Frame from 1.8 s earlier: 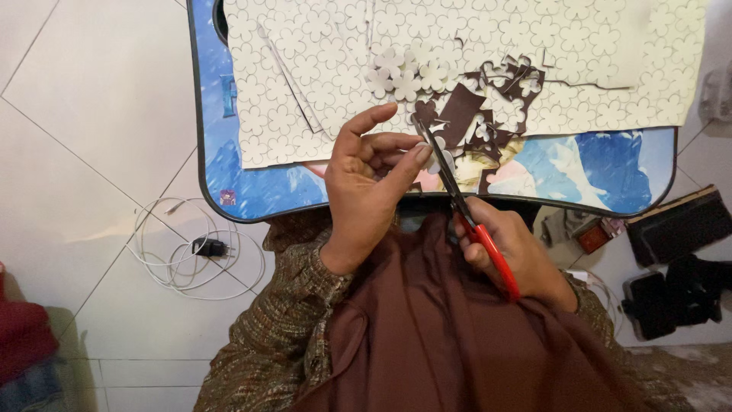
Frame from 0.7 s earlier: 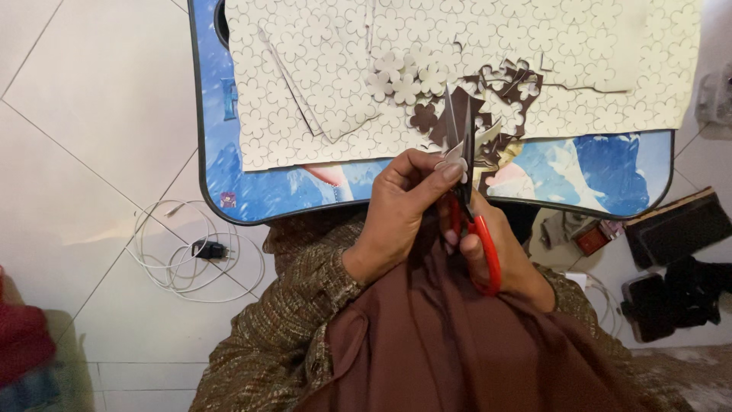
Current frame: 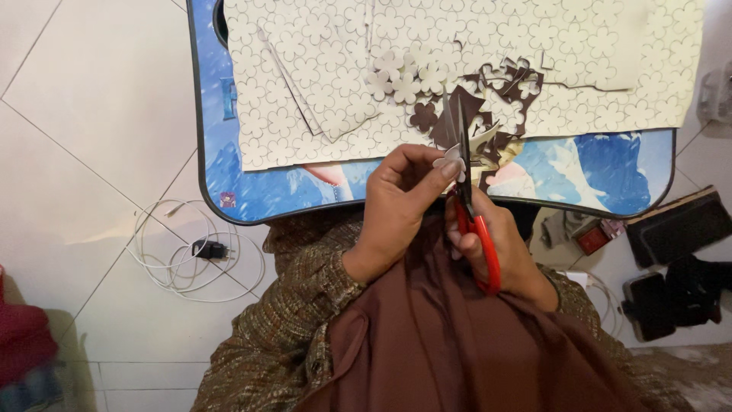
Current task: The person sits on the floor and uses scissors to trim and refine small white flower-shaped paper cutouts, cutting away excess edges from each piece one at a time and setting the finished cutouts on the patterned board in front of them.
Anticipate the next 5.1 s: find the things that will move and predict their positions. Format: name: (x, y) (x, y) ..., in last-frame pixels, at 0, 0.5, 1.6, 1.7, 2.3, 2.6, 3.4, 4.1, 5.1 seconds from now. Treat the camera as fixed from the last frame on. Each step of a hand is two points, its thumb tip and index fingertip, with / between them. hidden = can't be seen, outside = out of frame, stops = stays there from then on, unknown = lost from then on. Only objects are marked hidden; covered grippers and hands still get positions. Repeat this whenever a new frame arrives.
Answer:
red-handled scissors: (467, 200) (471, 198) (466, 197) (466, 198) (461, 201) (461, 199) (482, 185) (516, 180) (492, 184)
small white flower cutout: (451, 165) (455, 177) (440, 169) (439, 169) (427, 164) (427, 166) hidden hidden hidden
brown-backed paper piece with flower outline: (461, 111) (461, 111) (461, 111) (461, 111) (461, 111) (461, 111) (461, 111) (463, 104) (449, 101)
left hand: (446, 169)/(445, 160) (451, 176)/(451, 161) (431, 165)/(424, 139) (430, 165)/(422, 137) (419, 157)/(414, 131) (418, 154)/(411, 130) (395, 54)/(357, 9) (456, 151)/(462, 128) (418, 86)/(426, 86)
right hand: (472, 240)/(449, 213) (481, 242)/(448, 188) (481, 243)/(457, 228) (480, 244)/(458, 230) (475, 245)/(464, 234) (473, 243)/(465, 236) (489, 224)/(466, 218) (510, 212)/(497, 202) (496, 219)/(475, 213)

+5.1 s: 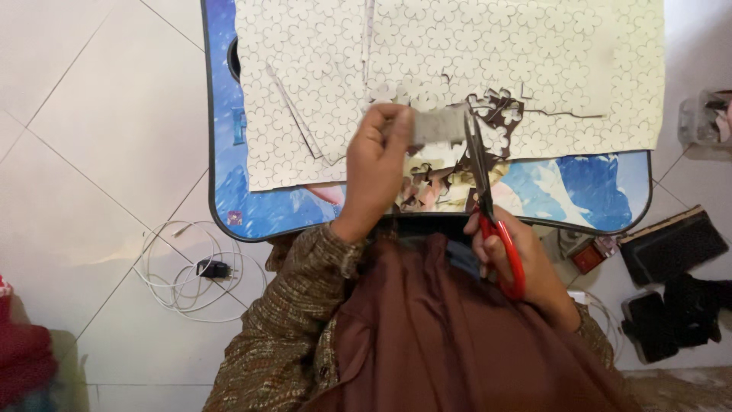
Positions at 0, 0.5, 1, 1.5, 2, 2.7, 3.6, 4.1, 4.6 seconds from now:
red-handled scissors: (485, 204) (466, 212) (468, 209) (473, 209) (471, 206) (478, 213) (469, 213) stops
brown-backed paper piece with flower outline: (437, 126) (433, 135) (453, 145) (463, 143) (458, 143) (472, 163) (457, 169) (463, 172) (457, 176)
left hand: (412, 114)/(420, 113) (408, 133)/(417, 114) (442, 173)/(428, 152) (446, 178)/(436, 157) (445, 178)/(433, 157) (455, 192)/(449, 170) (429, 179)/(416, 143) (448, 186)/(427, 140) (438, 184)/(416, 132)
right hand: (489, 236)/(471, 232) (472, 248)/(452, 231) (473, 250)/(448, 218) (479, 252)/(449, 220) (480, 252)/(453, 231) (492, 255)/(452, 210) (482, 261)/(458, 245) (482, 256)/(451, 222) (478, 258)/(459, 238)

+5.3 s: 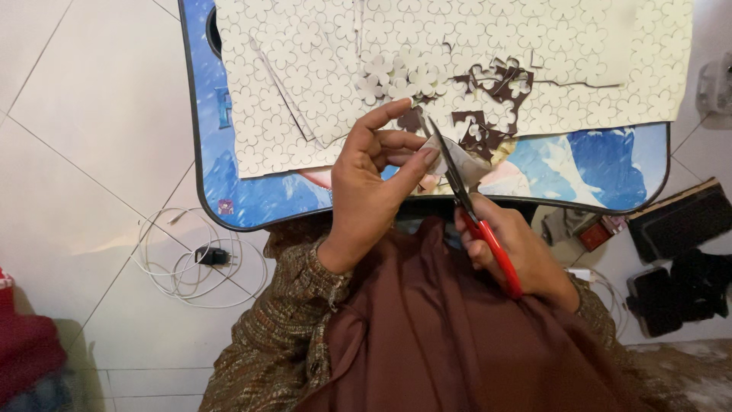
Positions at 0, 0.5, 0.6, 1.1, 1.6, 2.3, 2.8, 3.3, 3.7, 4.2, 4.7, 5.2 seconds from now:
red-handled scissors: (465, 204) (474, 195) (475, 192) (472, 192) (476, 192) (474, 192) (471, 194) (471, 194) (471, 197) (467, 198) (463, 205) (463, 197)
brown-backed paper piece with flower outline: (451, 161) (465, 144) (466, 144) (464, 140) (469, 158) (460, 160) (448, 161) (441, 157) (440, 158) (432, 155) stops
left hand: (429, 157)/(405, 108) (453, 171)/(446, 156) (453, 172)/(446, 159) (453, 168)/(446, 146) (457, 175)/(454, 145) (444, 169)/(434, 132) (429, 155)/(416, 120) (448, 164)/(429, 118) (448, 170)/(427, 120) (435, 164)/(414, 116) (423, 158)/(398, 108) (432, 162)/(417, 124)
right hand: (469, 246)/(461, 230) (487, 236)/(446, 205) (485, 236)/(447, 205) (477, 234)/(450, 209) (490, 239)/(447, 185) (492, 238)/(455, 211) (485, 243)/(462, 229) (480, 240)/(451, 212) (484, 242)/(458, 217) (478, 243)/(464, 228) (468, 249)/(469, 238) (476, 243)/(458, 226)

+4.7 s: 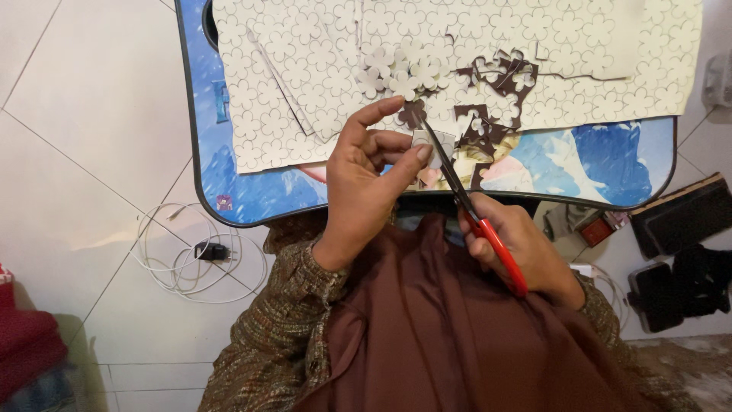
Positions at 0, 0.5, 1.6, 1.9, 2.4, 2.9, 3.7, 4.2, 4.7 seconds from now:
red-handled scissors: (464, 200) (465, 192) (473, 188) (472, 188) (474, 191) (469, 191) stops
brown-backed paper piece with flower outline: (432, 148) (434, 150) (457, 153) (455, 155) (453, 167) (437, 161) (435, 153) (441, 163) (435, 154)
left hand: (425, 153)/(399, 102) (433, 157)/(419, 118) (461, 169)/(443, 150) (453, 158)/(437, 129) (453, 169)/(441, 131) (437, 161)/(421, 118) (444, 162)/(422, 113) (449, 174)/(431, 120) (436, 166)/(414, 111)
right hand: (469, 246)/(471, 234) (478, 239)/(459, 222) (479, 231)/(446, 205) (477, 235)/(450, 210) (488, 235)/(451, 197) (484, 239)/(462, 224) (476, 236)/(460, 219) (489, 241)/(460, 215) (482, 241)/(464, 225)

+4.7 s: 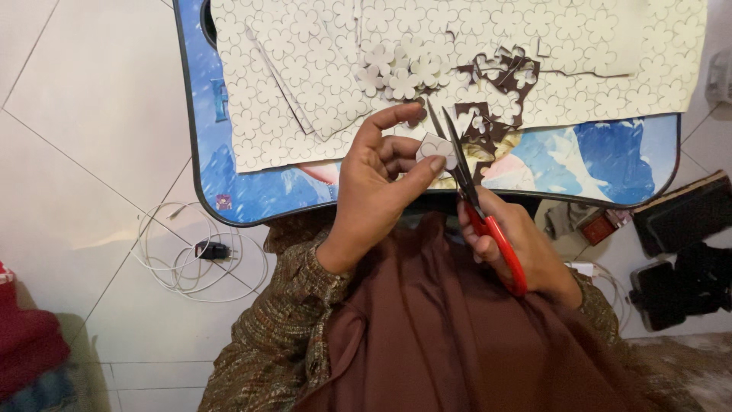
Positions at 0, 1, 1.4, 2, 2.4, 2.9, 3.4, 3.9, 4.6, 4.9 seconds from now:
brown-backed paper piece with flower outline: (436, 152) (447, 149) (443, 150) (440, 150) (456, 155) (454, 153) (457, 165) (455, 166) (441, 158) (432, 156)
left hand: (436, 164)/(414, 109) (445, 164)/(420, 109) (435, 159)/(407, 103) (433, 156)/(409, 105) (456, 166)/(447, 153) (458, 164)/(447, 167) (456, 168)/(451, 144) (453, 170)/(443, 136) (435, 159)/(425, 123) (432, 155)/(423, 122)
right hand: (483, 240)/(465, 224) (491, 239)/(457, 212) (481, 240)/(465, 223) (478, 242)/(464, 225) (491, 237)/(446, 204) (478, 236)/(448, 196) (489, 239)/(449, 178) (492, 236)/(450, 203) (489, 243)/(461, 224) (475, 240)/(465, 227)

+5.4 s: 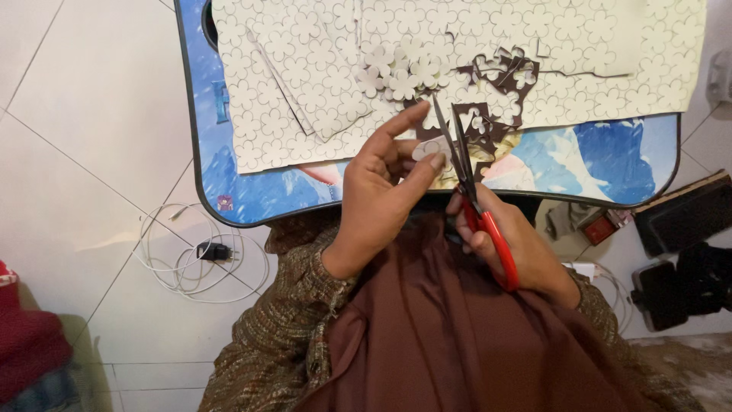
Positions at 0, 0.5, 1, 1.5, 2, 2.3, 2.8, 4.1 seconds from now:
brown-backed paper piece with flower outline: (432, 152) (440, 159) (439, 160) (434, 156) (445, 145) (451, 154) (445, 154) (453, 160)
left hand: (438, 160)/(422, 108) (445, 170)/(426, 117) (444, 168)/(426, 116) (435, 164)/(416, 110) (437, 156)/(415, 106) (443, 164)/(426, 113) (437, 161)/(413, 109) (441, 159)/(440, 147)
right hand: (477, 236)/(455, 209) (475, 242)/(455, 206) (473, 238)/(461, 216) (472, 243)/(468, 224) (474, 236)/(464, 218) (485, 240)/(455, 200) (478, 242)/(469, 222) (488, 240)/(454, 212)

